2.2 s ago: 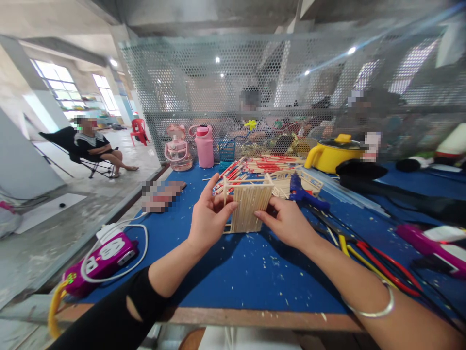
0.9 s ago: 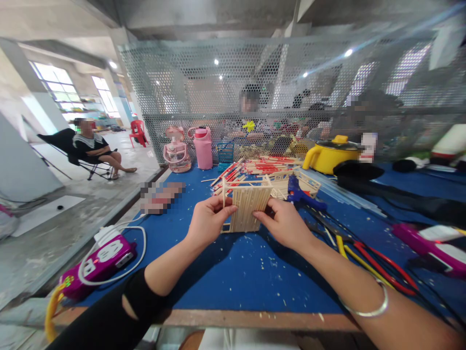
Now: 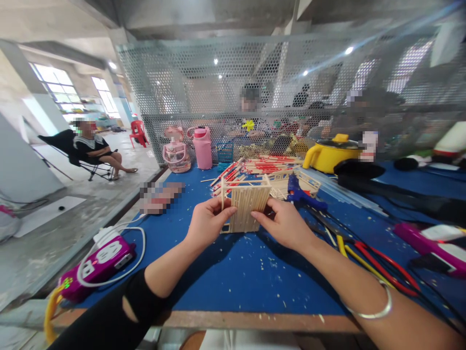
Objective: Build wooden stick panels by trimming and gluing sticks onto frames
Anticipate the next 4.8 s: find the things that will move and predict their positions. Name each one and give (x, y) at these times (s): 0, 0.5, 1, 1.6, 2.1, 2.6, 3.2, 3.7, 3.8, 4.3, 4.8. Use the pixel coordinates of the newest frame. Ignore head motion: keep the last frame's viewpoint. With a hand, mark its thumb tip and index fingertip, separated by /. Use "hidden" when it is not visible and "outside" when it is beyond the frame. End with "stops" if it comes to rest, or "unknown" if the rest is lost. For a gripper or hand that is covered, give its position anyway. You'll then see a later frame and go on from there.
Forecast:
left hand: (237, 209)/(235, 208) (238, 210)/(235, 210) (238, 203)/(238, 198) (239, 203)/(237, 203) (238, 203)/(236, 202) (238, 213)/(238, 210) (239, 212)/(238, 210) (240, 212)/(239, 210) (240, 211)/(239, 209) (238, 207)/(235, 206) (237, 209)/(232, 214)

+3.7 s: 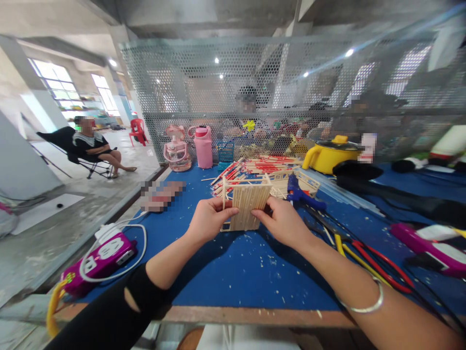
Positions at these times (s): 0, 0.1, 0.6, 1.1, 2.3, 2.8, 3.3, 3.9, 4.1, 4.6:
left hand: (240, 210)/(239, 208) (240, 210)/(239, 207) (238, 206)/(236, 205) (238, 207)/(233, 212) (236, 211)/(235, 202) (239, 223)/(240, 212) (237, 221)/(240, 213) (233, 197)/(233, 195) (235, 201)/(237, 193) (237, 209)/(237, 194)
right hand: (254, 210)/(256, 209) (254, 210)/(257, 210) (258, 204)/(258, 206) (258, 205)/(260, 210) (262, 197)/(266, 201) (259, 200)/(264, 204) (259, 200)/(262, 205) (257, 206)/(256, 209) (262, 200)/(260, 203) (262, 199)/(261, 202)

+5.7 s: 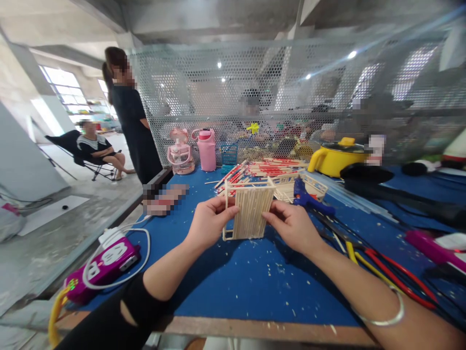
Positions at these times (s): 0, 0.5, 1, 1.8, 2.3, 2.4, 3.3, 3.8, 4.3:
left hand: (240, 208)/(241, 203) (244, 207)/(240, 208) (246, 209)/(243, 208) (246, 210)/(243, 209) (246, 210)/(243, 209) (246, 210)/(243, 209) (226, 199)/(230, 187) (224, 201)/(236, 192) (226, 203)/(239, 193)
right hand: (263, 212)/(264, 217) (272, 211)/(273, 210) (262, 208)/(245, 192) (255, 200)/(241, 193) (257, 199)/(241, 191) (257, 199)/(241, 191) (255, 203)/(242, 193) stops

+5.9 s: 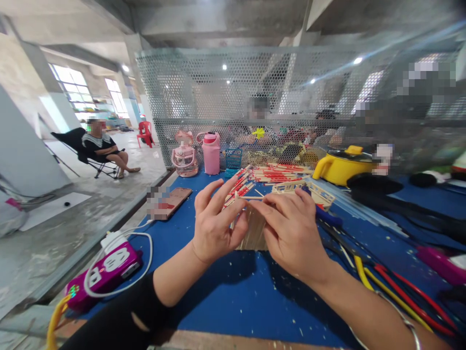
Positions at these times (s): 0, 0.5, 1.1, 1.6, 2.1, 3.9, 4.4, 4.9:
wooden stick panel: (253, 228) (257, 229) (258, 230) (258, 230) (260, 224) (282, 259) stops
left hand: (243, 213)/(249, 204) (242, 213)/(250, 203) (241, 214)/(251, 203) (242, 214)/(251, 204) (236, 213)/(247, 197) (218, 189)/(216, 184) (228, 180)/(225, 175) (234, 220)/(242, 219)
right hand: (265, 218)/(249, 201) (267, 218)/(249, 203) (268, 218)/(249, 203) (268, 217)/(250, 203) (276, 212)/(283, 190) (289, 196)/(287, 196) (279, 206)/(275, 204) (313, 191)/(294, 202)

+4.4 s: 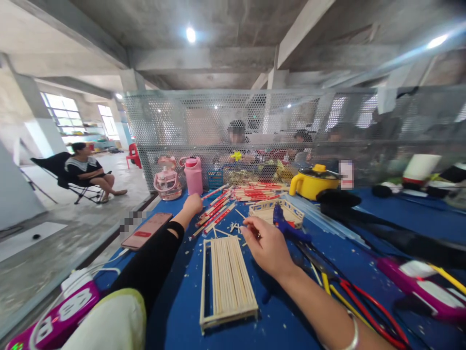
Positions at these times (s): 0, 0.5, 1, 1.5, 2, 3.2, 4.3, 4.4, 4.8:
wooden stick panel: (228, 278) (228, 278) (228, 278) (228, 278) (228, 278) (211, 255) stops
wooden chopstick: hidden (232, 244) (185, 259) (205, 268) (288, 276) (215, 269) (219, 273) stops
wooden chopstick: hidden (232, 245) (183, 260) (202, 269) (280, 276) hidden hidden hidden hidden
red and clear chopstick wrapper: hidden (238, 245) (170, 256) (174, 196) (185, 242) hidden hidden hidden hidden
left hand: (208, 201)/(205, 197) (201, 246)/(211, 243) (227, 283)/(232, 286) (185, 197)/(184, 200) (193, 220)/(191, 210) (201, 233)/(204, 221) stops
right hand: (244, 228)/(243, 225) (264, 214)/(254, 224) (255, 262)/(247, 236) (205, 292)/(207, 335) (297, 337)/(283, 319) (242, 317)/(244, 324) (241, 322)/(238, 320) (241, 321)/(237, 323) (240, 320)/(236, 318)

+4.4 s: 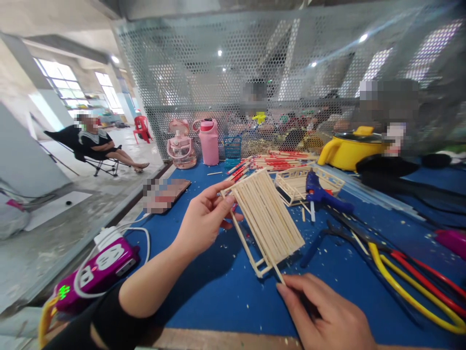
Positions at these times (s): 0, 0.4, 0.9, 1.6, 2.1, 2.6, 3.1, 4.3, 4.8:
wooden stick panel: (264, 220) (264, 220) (263, 224) (264, 222) (244, 219) (246, 223) (246, 224) (249, 222) (242, 242)
wooden chopstick: (258, 238) (258, 238) (252, 234) (249, 228) (286, 211) (264, 218) (257, 216) (261, 205) (297, 175)
left hand: (238, 195)/(235, 184) (238, 197)/(236, 184) (241, 201)/(235, 184) (235, 194)/(234, 183) (219, 195)/(203, 182) (233, 227)/(213, 204) (234, 253)/(215, 208) (235, 241)/(219, 208) (214, 208)/(212, 224)
right hand: (286, 286)/(279, 286) (284, 284)/(277, 282) (278, 280)/(271, 279) (275, 275)/(269, 277) (298, 249)/(297, 257) (275, 238)/(276, 248) (275, 248)/(276, 258) (279, 239)/(280, 248) (303, 203)/(298, 208)

